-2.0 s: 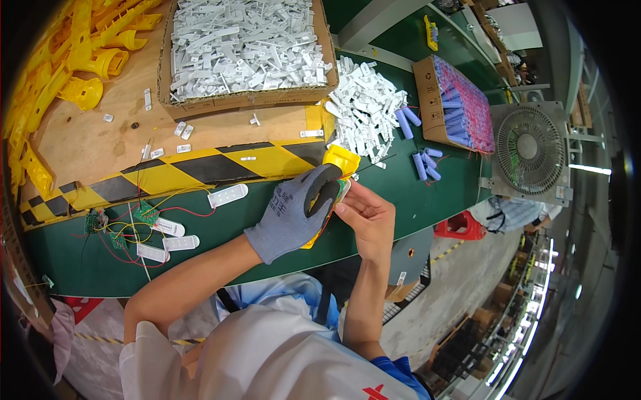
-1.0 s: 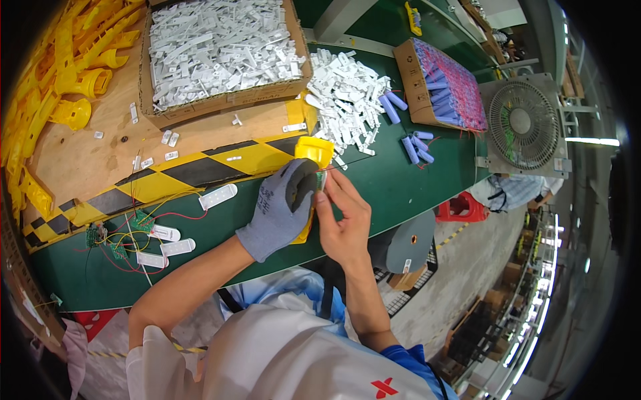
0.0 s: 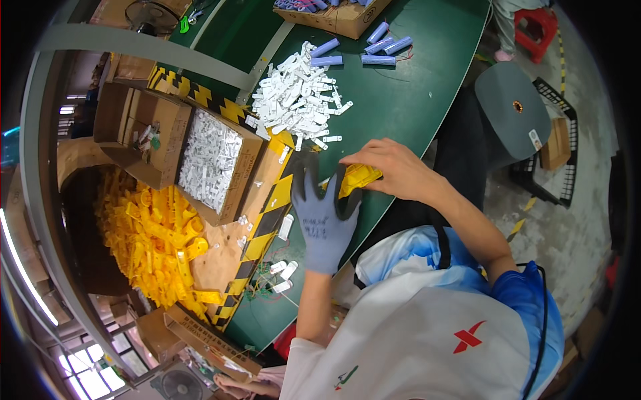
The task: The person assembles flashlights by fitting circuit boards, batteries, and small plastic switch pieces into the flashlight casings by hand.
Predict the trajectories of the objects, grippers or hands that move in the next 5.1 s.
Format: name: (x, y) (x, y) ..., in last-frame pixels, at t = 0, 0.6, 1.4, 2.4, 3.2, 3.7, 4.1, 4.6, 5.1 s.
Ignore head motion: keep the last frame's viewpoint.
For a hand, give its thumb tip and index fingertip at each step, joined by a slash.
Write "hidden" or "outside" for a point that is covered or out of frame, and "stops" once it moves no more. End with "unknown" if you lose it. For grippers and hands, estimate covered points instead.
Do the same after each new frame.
yellow flashlight casing: (346, 181) (339, 183) (348, 180) (364, 176) (359, 174) (352, 181) (363, 177) (369, 174) (364, 171)
purple battery: (378, 60) (378, 60) (372, 71) (354, 175) (347, 179) (351, 180) (350, 179) (349, 179) (349, 174)
small white switch piece: hidden hidden hidden (326, 142) (326, 142) (332, 139) (371, 162) (362, 167) (356, 159)
left hand: (353, 198)/(335, 171) (336, 195)/(334, 185) (342, 192)/(334, 185) (347, 192)/(336, 180) (352, 193)/(341, 177) (348, 195)/(336, 183) (348, 194)/(335, 182) (350, 193)/(337, 182) (348, 190)/(334, 177)
right hand: (369, 185)/(346, 161) (367, 187)/(344, 152) (372, 79)/(376, 65) (368, 176)/(350, 168) (360, 179)/(351, 172) (347, 137)/(345, 131) (391, 158)/(387, 154) (387, 170)/(379, 167) (386, 170)/(374, 164)

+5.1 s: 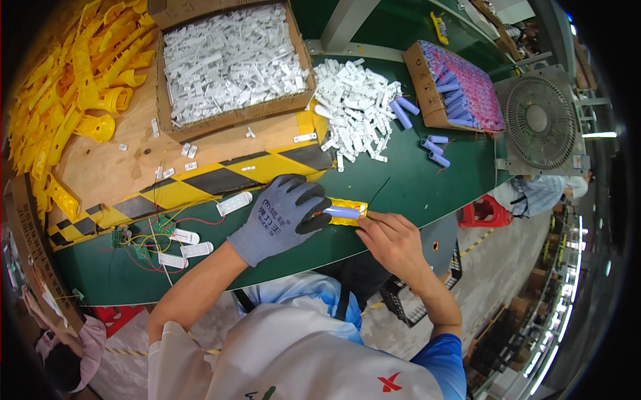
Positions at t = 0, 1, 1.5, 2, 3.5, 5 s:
yellow flashlight casing: (330, 210) outside (386, 4) stops
yellow flashlight casing: (90, 127) (90, 127) (90, 127) (107, 140) (266, 197) (318, 95)
left hand: (322, 222)/(325, 202) (329, 209)/(330, 177) (324, 195)/(321, 163) (129, 165)/(117, 152) (218, 230)/(236, 200) (290, 111)/(290, 93)
right hand: (364, 232)/(365, 222) (379, 11)/(386, 10) (376, 18)/(383, 9) (343, 194)/(341, 184) (283, 191)/(288, 171) (327, 241)/(316, 228)

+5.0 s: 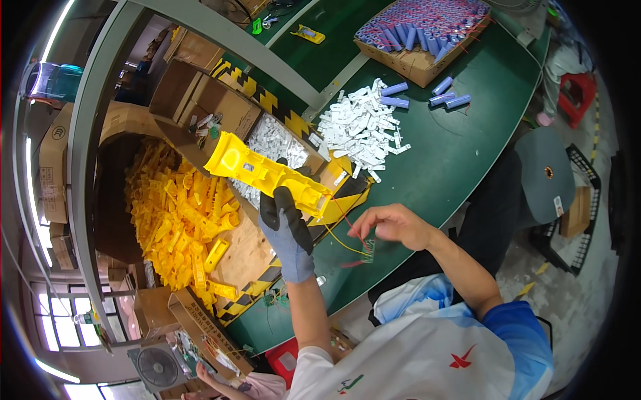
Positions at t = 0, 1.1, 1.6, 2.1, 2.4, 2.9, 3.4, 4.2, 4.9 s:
yellow flashlight casing: (270, 177) (352, 217) (359, 220) (359, 220) (356, 221) (342, 228) (341, 228) (334, 227) (331, 231)
green circuit board with wires: (368, 250) (377, 203) (372, 203) (371, 204) (368, 202) (365, 204) (363, 207) stops
left hand: (278, 186)/(283, 172) (376, 218)/(363, 198) (361, 212)/(373, 205) (370, 212)/(370, 199) (369, 216)/(364, 200) (360, 211)/(366, 200) (365, 210)/(357, 195) (364, 216)/(355, 202) (365, 216)/(357, 205)
right hand: (373, 238)/(365, 233) (379, 199)/(380, 200) (374, 197)/(378, 196) (372, 199)/(376, 196) (375, 203)/(379, 202) (370, 205)/(377, 208) (374, 173)/(381, 175) (379, 213)/(377, 206) (377, 220)/(370, 201)

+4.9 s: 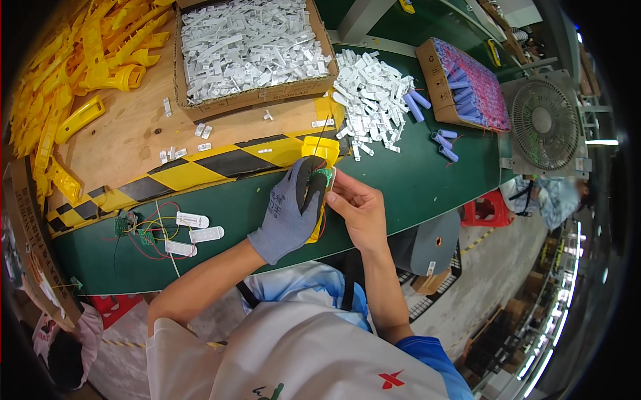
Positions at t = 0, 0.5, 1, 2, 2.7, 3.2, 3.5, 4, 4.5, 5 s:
yellow flashlight casing: (317, 190) (316, 191) (315, 193) (306, 200) (319, 193) (307, 185) (311, 190) (323, 192) stops
green circuit board with wires: (325, 177) (325, 179) (325, 183) (290, 195) hidden hidden hidden hidden hidden hidden
purple battery: (449, 154) (449, 154) (449, 154) (449, 154) (449, 154) (446, 153) (420, 162) (334, 190) (334, 196) (337, 195)
left hand: (323, 184)/(318, 165) (320, 189)/(318, 169) (314, 185)/(316, 173) (265, 225)/(226, 198) (293, 200)/(301, 189) (284, 193)/(287, 185) (288, 198)/(292, 190) (305, 200)/(308, 183) (305, 204)/(307, 192) (307, 217)/(315, 186)
right hand: (328, 195)/(329, 169) (326, 198)/(327, 172) (326, 199)/(327, 174) (324, 220)/(333, 189) (333, 213)/(347, 174) (443, 164)/(451, 156) (420, 167)/(424, 159) (345, 202)/(346, 185) (342, 203)/(336, 191) (339, 204)/(336, 186)

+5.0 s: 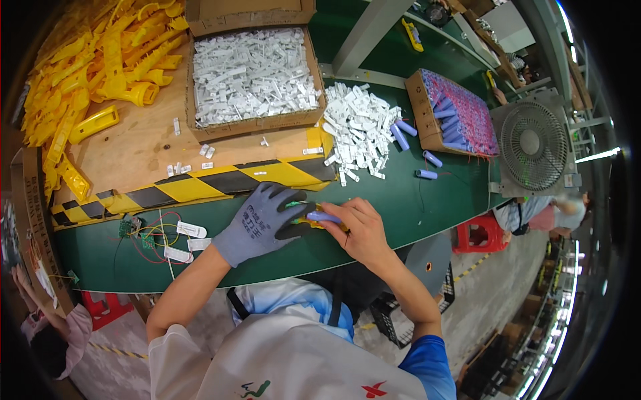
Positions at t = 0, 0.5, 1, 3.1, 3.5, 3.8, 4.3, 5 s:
yellow flashlight casing: (309, 216) (308, 221) (309, 218) (429, 69) (385, 23) (380, 26) (392, 35) (392, 35)
purple battery: (324, 217) (324, 222) (322, 220) (441, 79) (419, 58) (408, 48) (393, 36) (393, 36)
left hand: (297, 235)/(305, 207) (303, 234)/(307, 212) (299, 233)/(305, 210) (231, 187)/(227, 168) (195, 172)/(182, 149) (226, 173)/(195, 146) (210, 152)/(193, 148) (147, 130)/(159, 142)
right hand: (326, 225)/(324, 208) (324, 154)/(322, 147) (329, 157)/(333, 150) (438, 107)/(446, 108) (396, 40)/(405, 40) (381, 45)/(390, 43) (393, 75)/(396, 67) (270, 184)/(268, 171)

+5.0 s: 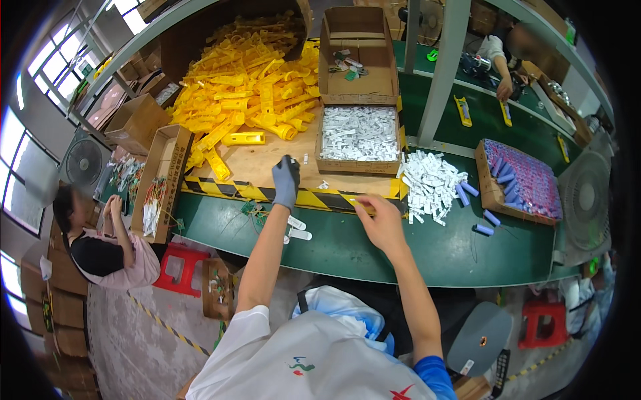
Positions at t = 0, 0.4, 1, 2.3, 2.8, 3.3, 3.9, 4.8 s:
bunch of small white plastic scraps: hidden (292, 176) (308, 189) hidden (343, 74) hidden hidden hidden
left hand: (288, 155)/(294, 165) (284, 166)/(288, 167) (286, 180)/(304, 171) (312, 152)/(306, 174) (352, 61)/(344, 76) (328, 80)/(329, 80) (302, 186)/(306, 169) (251, 151)/(253, 131)
right hand: (360, 207)/(361, 199) (321, 189)/(323, 184) (335, 184)/(336, 180) (375, 227)/(376, 218) (387, 242)/(388, 236) (388, 241)/(389, 237) (417, 199)/(419, 192) (421, 170)/(424, 167)

